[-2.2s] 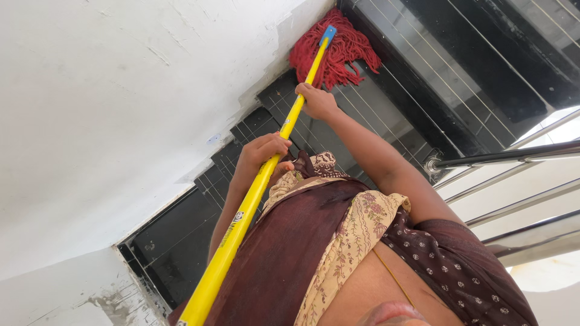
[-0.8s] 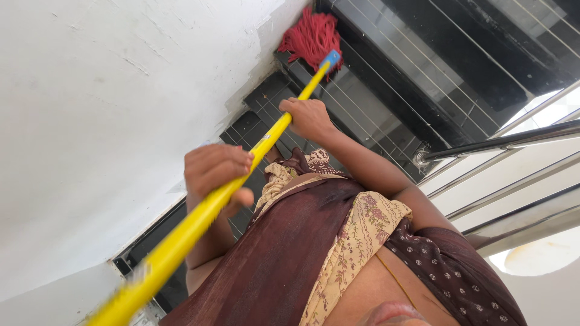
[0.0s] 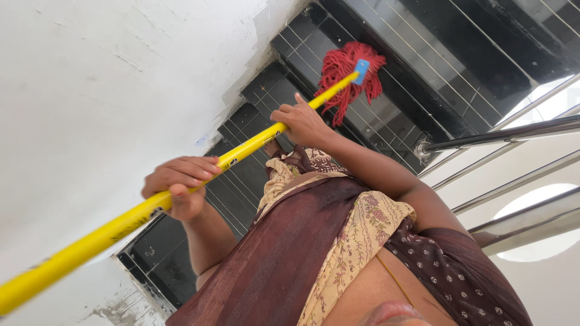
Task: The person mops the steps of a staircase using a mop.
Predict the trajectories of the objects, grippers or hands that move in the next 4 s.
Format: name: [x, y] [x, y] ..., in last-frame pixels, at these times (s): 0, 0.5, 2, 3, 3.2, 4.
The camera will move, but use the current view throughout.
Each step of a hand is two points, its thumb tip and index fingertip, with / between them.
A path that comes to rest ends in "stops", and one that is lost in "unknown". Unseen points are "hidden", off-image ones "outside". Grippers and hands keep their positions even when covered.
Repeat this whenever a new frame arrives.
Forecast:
red string mop with yellow handle: [270, 133] [276, 122] [279, 117] [280, 136] [276, 125] [288, 164]
left hand: [178, 191]/[196, 183] [208, 155]/[221, 165] [245, 154]/[248, 167] [228, 186]/[229, 194] [270, 180]/[260, 186] [197, 148]/[203, 164]
right hand: [284, 129]/[276, 121] [276, 117]/[290, 113] [279, 109]/[288, 103] [293, 133]/[289, 129] [281, 118]/[279, 113] [311, 176]/[312, 165]

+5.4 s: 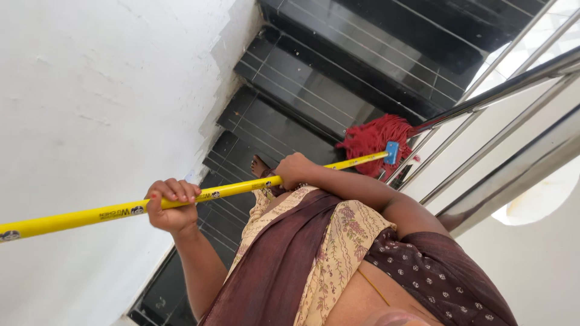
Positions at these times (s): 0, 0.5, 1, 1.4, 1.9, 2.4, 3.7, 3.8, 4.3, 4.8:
red string mop with yellow handle: [266, 183] [256, 163] [259, 132] [280, 164] [278, 142] [281, 142] [286, 133] [284, 144] [275, 167] [282, 125]
left hand: [153, 192]/[171, 199] [172, 244]/[186, 233] [211, 196]/[221, 201] [170, 186]/[191, 192] [211, 210]/[219, 210] [195, 199]/[211, 201] [211, 200]/[221, 204] [169, 201]/[191, 205] [108, 204]/[152, 210] [259, 203]/[249, 205]
right hand: [282, 186]/[278, 179] [271, 161]/[261, 155] [265, 132]/[265, 124] [295, 168]/[294, 164] [280, 146]/[281, 138] [282, 146]/[285, 142] [290, 138]/[290, 132] [291, 147]/[293, 142] [295, 172]/[291, 169] [284, 125]/[281, 119]

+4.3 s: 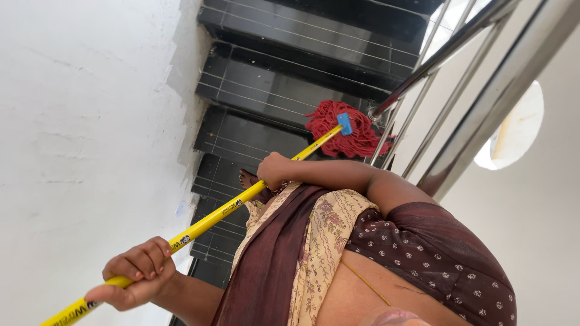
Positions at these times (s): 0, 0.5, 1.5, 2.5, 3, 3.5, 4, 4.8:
red string mop with yellow handle: [253, 191] [246, 148] [257, 148] [251, 159] [216, 162] [244, 173] [235, 178] [239, 175]
left hand: [83, 297]/[134, 282] [235, 254]/[228, 253] [129, 244]/[165, 232] [104, 256]/[146, 243] [134, 309]/[156, 288] [138, 286]/[162, 276] [148, 309]/[164, 292] [166, 286]/[183, 277]
right hand: [277, 185]/[272, 183] [253, 140]/[248, 135] [271, 145]/[269, 142] [273, 154]/[271, 151] [232, 153]/[224, 149] [259, 163]/[257, 157] [254, 162]/[252, 157] [258, 157]/[256, 150]

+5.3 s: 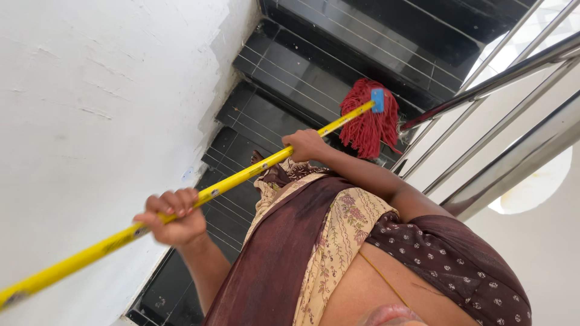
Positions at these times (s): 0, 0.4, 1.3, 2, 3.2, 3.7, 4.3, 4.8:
red string mop with yellow handle: [278, 157] [255, 137] [326, 115] [279, 106] [334, 120] [272, 105] [277, 124] [291, 135]
left hand: [134, 221]/[171, 217] [76, 322]/[116, 290] [267, 168]/[269, 173] [269, 180]/[264, 189] [232, 158]/[236, 166] [246, 183]/[244, 189] [233, 182]/[237, 185] [206, 149]/[218, 161]
right hand: [293, 155]/[289, 148] [271, 132]/[265, 122] [335, 102]/[340, 85] [285, 90]/[279, 70] [343, 129]/[344, 117] [271, 94]/[265, 76] [267, 114]/[283, 113] [302, 138]/[305, 133]

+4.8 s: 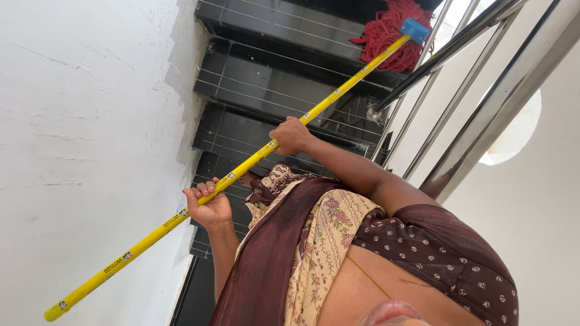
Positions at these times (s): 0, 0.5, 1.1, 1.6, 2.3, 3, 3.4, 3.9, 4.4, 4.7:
red string mop with yellow handle: [266, 150] [241, 148] [232, 145] [262, 149] [220, 147] [244, 155] [275, 161] [239, 161] [216, 161] [239, 175]
left hand: [183, 190]/[198, 198] [194, 222]/[202, 226] [226, 212]/[228, 219] [197, 200]/[203, 209] [218, 217]/[224, 221] [205, 233]/[218, 235] [201, 201]/[210, 211] [192, 238]/[202, 240] [200, 239]/[207, 243] [190, 267]/[201, 268]
right hand: [279, 149]/[281, 143] [239, 138]/[248, 133] [226, 138]/[237, 129] [279, 144]/[278, 139] [220, 129]/[222, 125] [245, 144]/[252, 136] [293, 159]/[295, 148] [254, 148]/[251, 141] [216, 148]/[218, 138] [250, 164]/[248, 154]

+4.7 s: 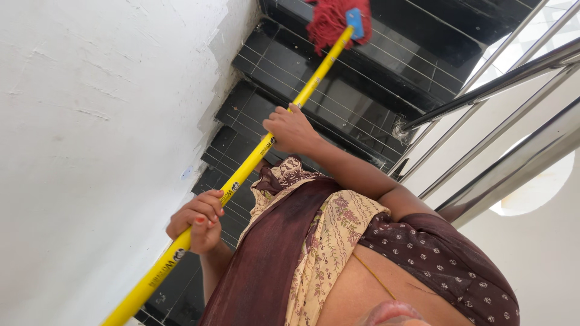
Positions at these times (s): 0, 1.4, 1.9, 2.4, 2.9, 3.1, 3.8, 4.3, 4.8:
red string mop with yellow handle: [264, 147] [249, 124] [280, 141] [265, 130] [256, 130] [262, 131] [285, 151] [212, 162] [235, 153]
left hand: [200, 216]/[208, 222] [216, 213]/[225, 213] [177, 174]/[188, 185] [183, 208]/[198, 208] [251, 236]/[249, 221] [228, 248]/[237, 230] [171, 198]/[187, 204] [142, 304]/[157, 285] [183, 246]/[187, 245]
right hand: [273, 142]/[274, 132] [243, 109]/[257, 101] [288, 126]/[297, 131] [265, 115]/[279, 114] [247, 115]/[262, 109] [260, 112]/[270, 111] [298, 147]/[302, 142] [218, 151]/[222, 145] [238, 142]/[247, 135]

